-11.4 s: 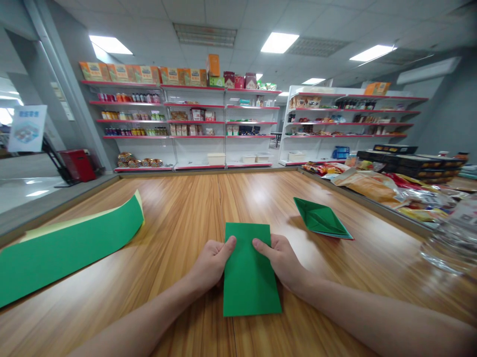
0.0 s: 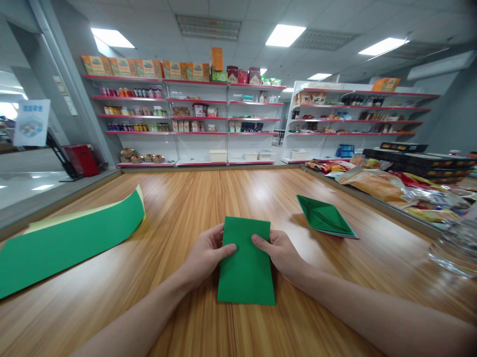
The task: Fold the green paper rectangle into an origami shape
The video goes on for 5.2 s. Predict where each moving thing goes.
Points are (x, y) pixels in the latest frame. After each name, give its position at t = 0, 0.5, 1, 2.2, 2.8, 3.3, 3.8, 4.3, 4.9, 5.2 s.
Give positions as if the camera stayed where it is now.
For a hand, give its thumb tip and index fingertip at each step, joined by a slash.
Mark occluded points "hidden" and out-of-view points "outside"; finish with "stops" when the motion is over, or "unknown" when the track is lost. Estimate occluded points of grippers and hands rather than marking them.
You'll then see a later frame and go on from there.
folded green paper rectangle: (247, 260) (246, 256) (247, 256) (247, 257) (245, 262) (244, 266) (248, 272) (247, 259) (245, 256) (244, 245)
right hand: (254, 236)/(245, 239) (254, 236)/(250, 243) (256, 235)/(249, 241) (255, 235)/(249, 243) (252, 239)/(242, 241) (249, 243)/(239, 245) (251, 242)/(242, 246) (253, 237)/(244, 240) (255, 235)/(249, 244) (254, 236)/(249, 249)

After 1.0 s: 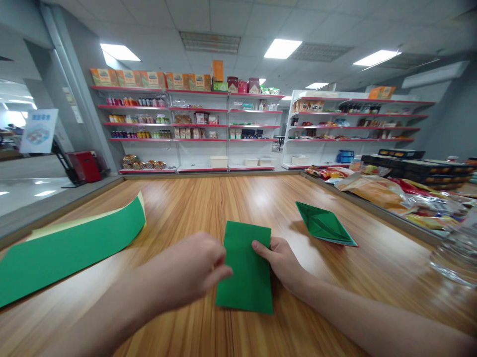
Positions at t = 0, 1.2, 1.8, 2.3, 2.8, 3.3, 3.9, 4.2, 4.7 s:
folded green paper rectangle: (246, 265) (246, 265) (243, 270) (243, 275) (246, 281) (245, 268) (244, 265) (242, 254) (244, 251)
left hand: (225, 270)/(220, 282) (204, 244)/(200, 213) (230, 243)/(234, 252) (227, 241)/(232, 246) (229, 244)/(225, 268) (237, 260)/(233, 281) (237, 259)/(239, 276) (234, 252)/(231, 268) (233, 254)/(237, 260)
right hand: (254, 243)/(248, 249) (253, 243)/(247, 251) (250, 247)/(241, 249) (248, 251)/(238, 253) (249, 251)/(241, 255) (252, 245)/(243, 248) (253, 243)/(248, 252) (253, 244)/(247, 257) (253, 241)/(253, 257)

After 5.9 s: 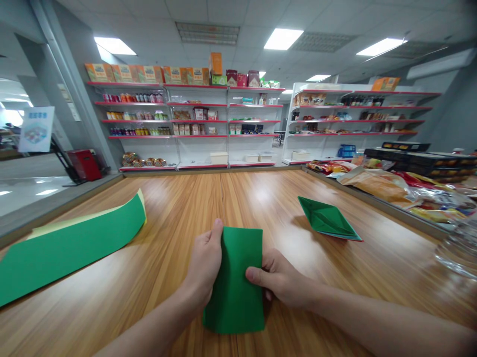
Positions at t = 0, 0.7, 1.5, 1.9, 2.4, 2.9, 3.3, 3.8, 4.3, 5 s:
folded green paper rectangle: (238, 278) (239, 266) (250, 241) (247, 235) (244, 237) (238, 243) (245, 240) (240, 240) (237, 229) (245, 244)
left hand: (226, 219)/(226, 248) (223, 221)/(227, 234) (256, 270)/(241, 223) (258, 267)/(224, 215) (259, 268)/(220, 215) (266, 285)/(260, 249) (230, 239)/(249, 239) (230, 232)/(235, 232) (230, 235)/(232, 225) (235, 246)/(241, 250)
right hand: (247, 273)/(252, 292) (250, 253)/(250, 271) (256, 252)/(254, 270) (256, 253)/(247, 259) (251, 262)/(241, 252) (245, 280)/(244, 246) (244, 269)/(250, 238) (249, 264)/(247, 241) (254, 246)/(251, 224) (262, 236)/(259, 235)

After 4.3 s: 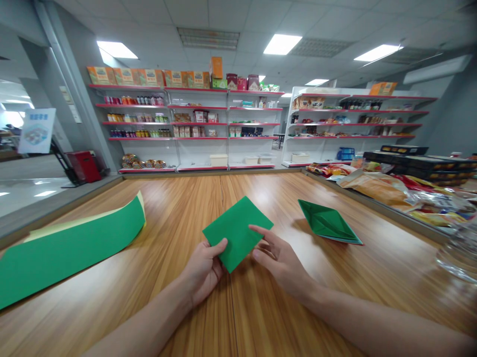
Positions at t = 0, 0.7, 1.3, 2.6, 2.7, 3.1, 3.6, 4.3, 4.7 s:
folded green paper rectangle: (238, 233) (245, 248) (243, 241) (240, 253) (241, 255) (242, 261) (245, 270) (242, 262) (245, 258)
left hand: (231, 239)/(232, 228) (236, 250)/(241, 254) (237, 250)/(244, 251) (227, 230)/(235, 250) (228, 230)/(230, 257) (233, 240)/(229, 241) (248, 247)/(241, 231) (227, 232)/(228, 247) (233, 235)/(235, 244)
right hand: (255, 250)/(252, 228) (263, 240)/(260, 239) (259, 245)/(256, 233) (255, 254)/(253, 245) (255, 259)/(254, 249) (253, 265)/(253, 259) (254, 274)/(249, 248) (253, 249)/(252, 261) (258, 243)/(255, 254)

